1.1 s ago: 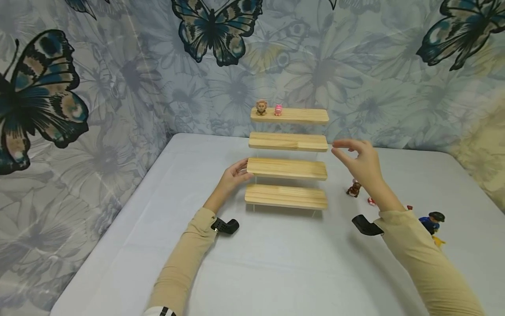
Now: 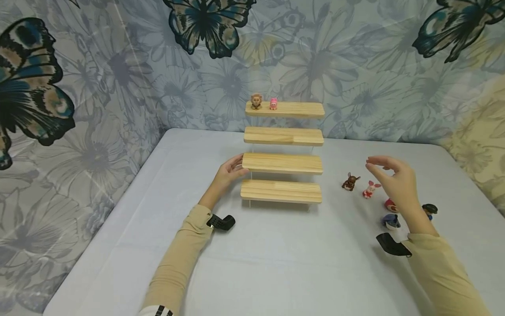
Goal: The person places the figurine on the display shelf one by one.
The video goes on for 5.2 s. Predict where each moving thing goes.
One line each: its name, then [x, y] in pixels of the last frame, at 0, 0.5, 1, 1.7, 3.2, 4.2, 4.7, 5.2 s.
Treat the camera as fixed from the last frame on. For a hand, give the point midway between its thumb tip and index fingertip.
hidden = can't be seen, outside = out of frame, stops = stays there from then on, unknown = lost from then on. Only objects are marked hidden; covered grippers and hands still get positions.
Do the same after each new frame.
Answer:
blue shark figurine: [391, 222] [391, 222] [391, 222] [391, 222] [390, 221] [389, 216] [391, 210] [390, 202]
right hand: [377, 162] [387, 177] [393, 192] [396, 207] [401, 217] [401, 212] [407, 205] [404, 197]

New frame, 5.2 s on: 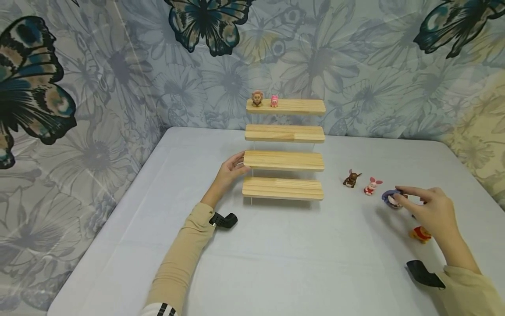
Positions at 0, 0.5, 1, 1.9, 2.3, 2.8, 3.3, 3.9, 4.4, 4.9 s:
blue shark figurine: [391, 198] [388, 193] [381, 183] [369, 166] [361, 156] [352, 144] [339, 132] [323, 120] [309, 110] [297, 102]
right hand: [405, 193] [402, 189] [394, 179] [382, 160] [375, 150] [366, 137] [349, 124] [332, 112] [316, 101] [303, 93]

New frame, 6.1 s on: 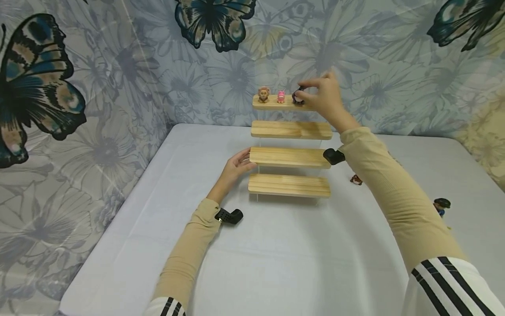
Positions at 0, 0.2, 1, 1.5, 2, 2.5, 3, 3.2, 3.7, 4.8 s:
right hand: [305, 87] [304, 87] [314, 89] [322, 94] [351, 106] [366, 121] [386, 136] [389, 145] [407, 159] [442, 205]

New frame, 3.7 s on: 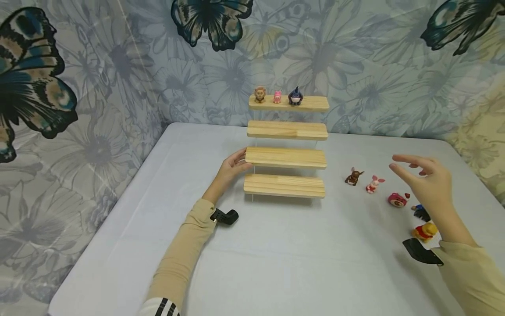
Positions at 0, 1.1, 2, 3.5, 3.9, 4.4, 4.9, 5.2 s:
Winnie the Pooh figurine: [425, 232] [425, 232] [425, 232] [425, 225] [425, 214] [418, 202] [415, 183] [409, 164]
right hand: [402, 160] [435, 206] [434, 225] [444, 224] [438, 212] [432, 198] [433, 178] [423, 159]

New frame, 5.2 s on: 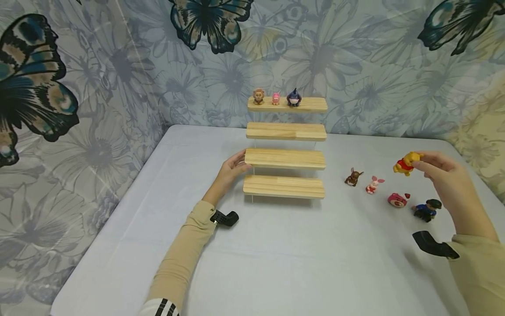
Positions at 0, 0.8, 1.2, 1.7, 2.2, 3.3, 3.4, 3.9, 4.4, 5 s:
Winnie the Pooh figurine: [407, 163] [399, 133] [384, 123] [370, 106] [355, 94] [318, 96] stops
right hand: [422, 159] [411, 127] [396, 114] [382, 97] [366, 86] [327, 85] [326, 86] [325, 87] [345, 90] [358, 118]

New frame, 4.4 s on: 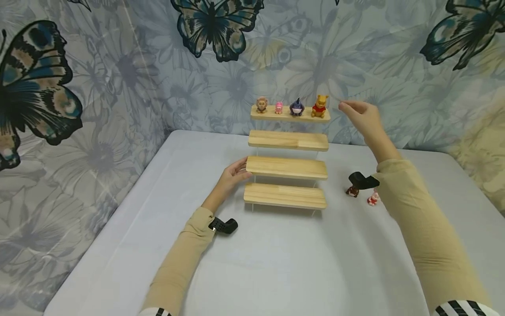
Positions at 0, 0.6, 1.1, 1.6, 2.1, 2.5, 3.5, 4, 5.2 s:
brown kangaroo figurine: [353, 190] [353, 190] [353, 190] [353, 190] [353, 190] [355, 189] [353, 188] [352, 183] [354, 163]
right hand: [348, 101] [361, 129] [365, 149] [363, 172] [365, 183] [365, 188] [362, 186] [362, 182] [364, 161]

